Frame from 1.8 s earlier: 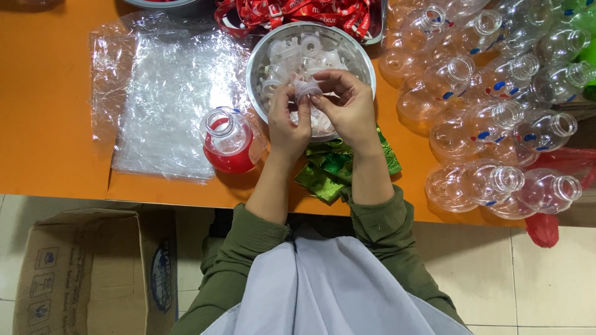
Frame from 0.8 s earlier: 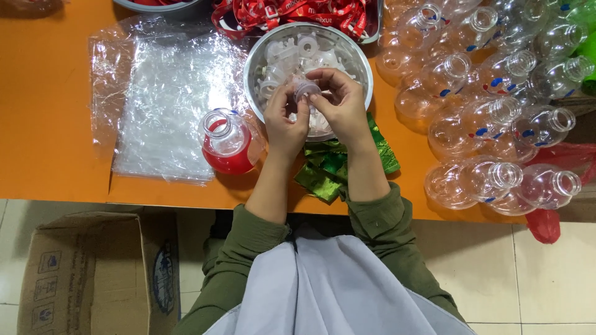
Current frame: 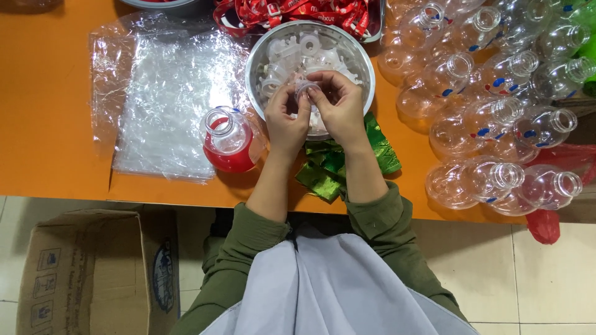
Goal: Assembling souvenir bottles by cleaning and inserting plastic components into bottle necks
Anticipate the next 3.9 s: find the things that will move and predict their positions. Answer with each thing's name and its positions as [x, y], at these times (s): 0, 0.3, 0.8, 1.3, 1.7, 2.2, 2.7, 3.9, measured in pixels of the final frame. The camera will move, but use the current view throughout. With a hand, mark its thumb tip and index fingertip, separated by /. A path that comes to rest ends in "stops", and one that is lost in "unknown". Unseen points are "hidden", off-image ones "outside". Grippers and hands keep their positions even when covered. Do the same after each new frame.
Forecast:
right hand: [307, 86]/[307, 75] [309, 93]/[309, 73] [328, 97]/[318, 91] [309, 96]/[310, 90] [314, 90]/[311, 88] [310, 92]/[325, 64] [314, 92]/[320, 81] [318, 89]/[323, 78]

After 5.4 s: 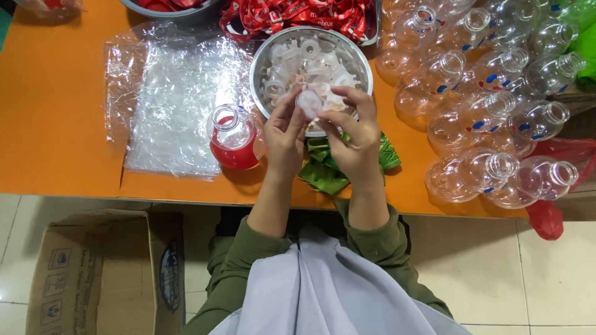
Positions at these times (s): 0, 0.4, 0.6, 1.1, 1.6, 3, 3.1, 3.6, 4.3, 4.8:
clear bottle with red base: [236, 140] [236, 140] [236, 140] [237, 136] [274, 151] stops
translucent plastic bottle cap: [310, 102] [317, 122] [324, 122] [312, 125] [314, 133] [284, 140] [285, 139] [278, 136] stops
left hand: [300, 109]/[299, 87] [301, 123]/[305, 104] [288, 134]/[283, 113] [259, 122]/[210, 118] [285, 162]/[269, 129] [299, 157]/[283, 129] [300, 159]/[284, 130] [298, 153]/[280, 124] stops
right hand: [317, 117]/[318, 114] [305, 138]/[328, 102] [309, 134]/[332, 101] [298, 137]/[318, 102] [301, 144]/[321, 105] [282, 153]/[268, 122] [278, 156]/[271, 121] [280, 147]/[275, 97] [275, 150]/[270, 109] [279, 149]/[272, 110]

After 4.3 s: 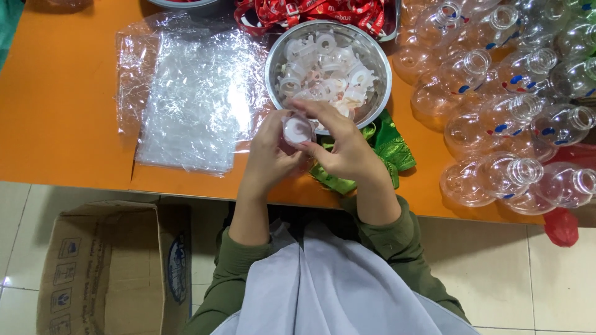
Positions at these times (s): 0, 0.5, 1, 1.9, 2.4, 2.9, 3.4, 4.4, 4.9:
clear bottle with red base: [292, 143] [292, 144] [292, 143] [253, 130] stops
translucent plastic bottle cap: [297, 129] [299, 130] [298, 129] [318, 103] [330, 101] [334, 97] [341, 97] [336, 97] [341, 97]
left hand: [313, 144]/[297, 117] [315, 144]/[299, 117] [315, 147]/[298, 116] [271, 119]/[247, 101] [268, 162]/[261, 146] [329, 110]/[321, 87] [338, 103]/[333, 87] [335, 96]/[330, 83] [339, 95]/[336, 85]
right hand: [292, 144]/[289, 101] [296, 143]/[291, 102] [294, 144]/[293, 101] [337, 93]/[325, 92] [341, 108]/[340, 91] [336, 116]/[350, 80] [342, 100]/[346, 82] [346, 97]/[349, 88] [348, 101]/[356, 101]

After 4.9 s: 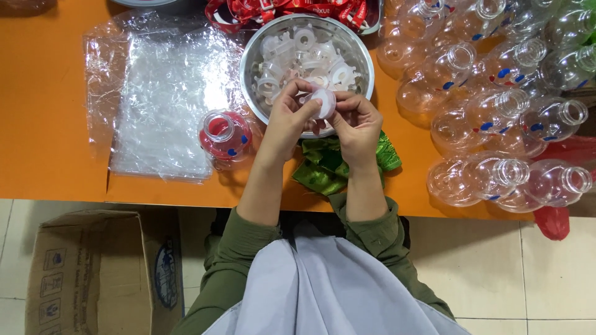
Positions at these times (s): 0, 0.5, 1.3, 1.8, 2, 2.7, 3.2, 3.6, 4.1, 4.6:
translucent plastic bottle cap: [319, 102] [302, 91] [304, 88] [308, 97] [300, 95] [302, 101] [289, 101] [291, 100] [293, 99] [301, 99]
small white sealing disc: [323, 102] [368, 84] [362, 92] [367, 120] [368, 131] [345, 113] hidden hidden hidden hidden
shiny green cloth: [333, 163] [333, 163] [333, 163] [333, 163] [337, 161] [313, 167] [309, 163] [310, 162] [306, 165] [308, 167]
left hand: [317, 100]/[314, 90] [296, 96]/[287, 71] [316, 98]/[321, 90] [305, 97]/[301, 76] [279, 98]/[292, 72] [283, 101]/[293, 77] [282, 106]/[289, 84] [286, 107]/[290, 80] [282, 105]/[286, 78] [298, 108]/[293, 80]
right hand: [326, 108]/[335, 107] [357, 91]/[366, 101] [355, 95]/[372, 82] [356, 119]/[362, 122] [354, 133]/[367, 124] [328, 101]/[332, 109] [306, 116]/[303, 115] [304, 116]/[302, 113] [306, 113]/[296, 111] [313, 117]/[303, 106]

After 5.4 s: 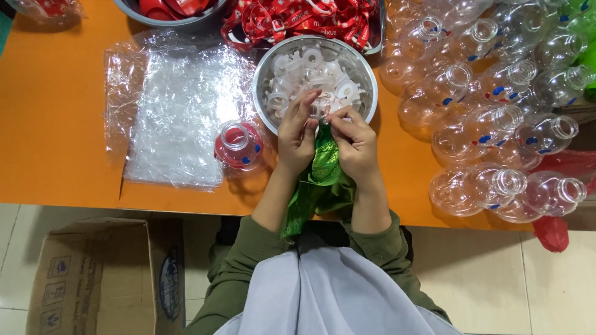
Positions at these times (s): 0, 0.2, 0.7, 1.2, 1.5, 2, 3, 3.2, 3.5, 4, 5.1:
left hand: [316, 121]/[314, 94] [325, 122]/[322, 100] [331, 124]/[330, 105] [317, 122]/[320, 98] [298, 119]/[306, 94] [304, 115]/[297, 100] [338, 129]/[323, 123] [333, 129]/[319, 124] [336, 126]/[322, 123] [319, 121]/[304, 84] [320, 118]/[309, 87]
right hand: [329, 125]/[322, 120] [333, 120]/[328, 114] [339, 117]/[332, 112] [345, 116]/[333, 110] [332, 130]/[313, 124] [352, 117]/[341, 109] [341, 123]/[340, 119] [337, 120]/[338, 123] [337, 114]/[335, 109] [318, 119]/[323, 117] [326, 122]/[323, 116]

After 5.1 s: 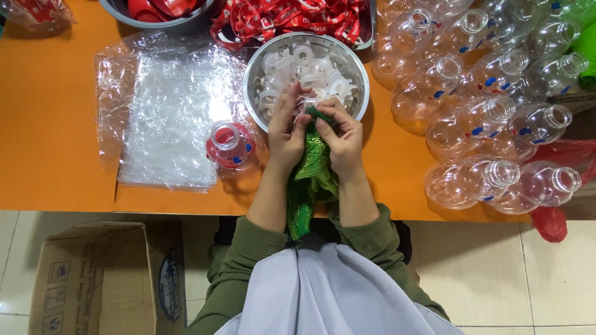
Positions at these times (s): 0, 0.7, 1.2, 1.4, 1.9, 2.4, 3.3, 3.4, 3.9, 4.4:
translucent plastic bottle cap: [304, 107] [307, 111] [316, 116] [309, 117] [315, 115] [313, 107] [303, 107] [299, 107] [291, 105] [290, 106]
shiny green cloth: [312, 167] [311, 171] [318, 169] [315, 172] [317, 170] [314, 171] [308, 174] [308, 174] [318, 175] [322, 176]
left hand: [309, 114]/[296, 82] [304, 121]/[297, 87] [327, 125]/[320, 95] [316, 128]/[290, 79] [322, 124]/[321, 95] [315, 120]/[311, 89] [301, 115]/[301, 90] [298, 117]/[299, 90] [288, 116]/[284, 85] [286, 117]/[281, 87]
right hand: [315, 118]/[312, 112] [310, 120]/[315, 120] [324, 115]/[326, 111] [319, 118]/[320, 118] [321, 115]/[320, 112] [313, 124]/[315, 112] [318, 114]/[304, 104] [317, 118]/[304, 114] [305, 188]/[316, 148] [318, 184]/[317, 176]

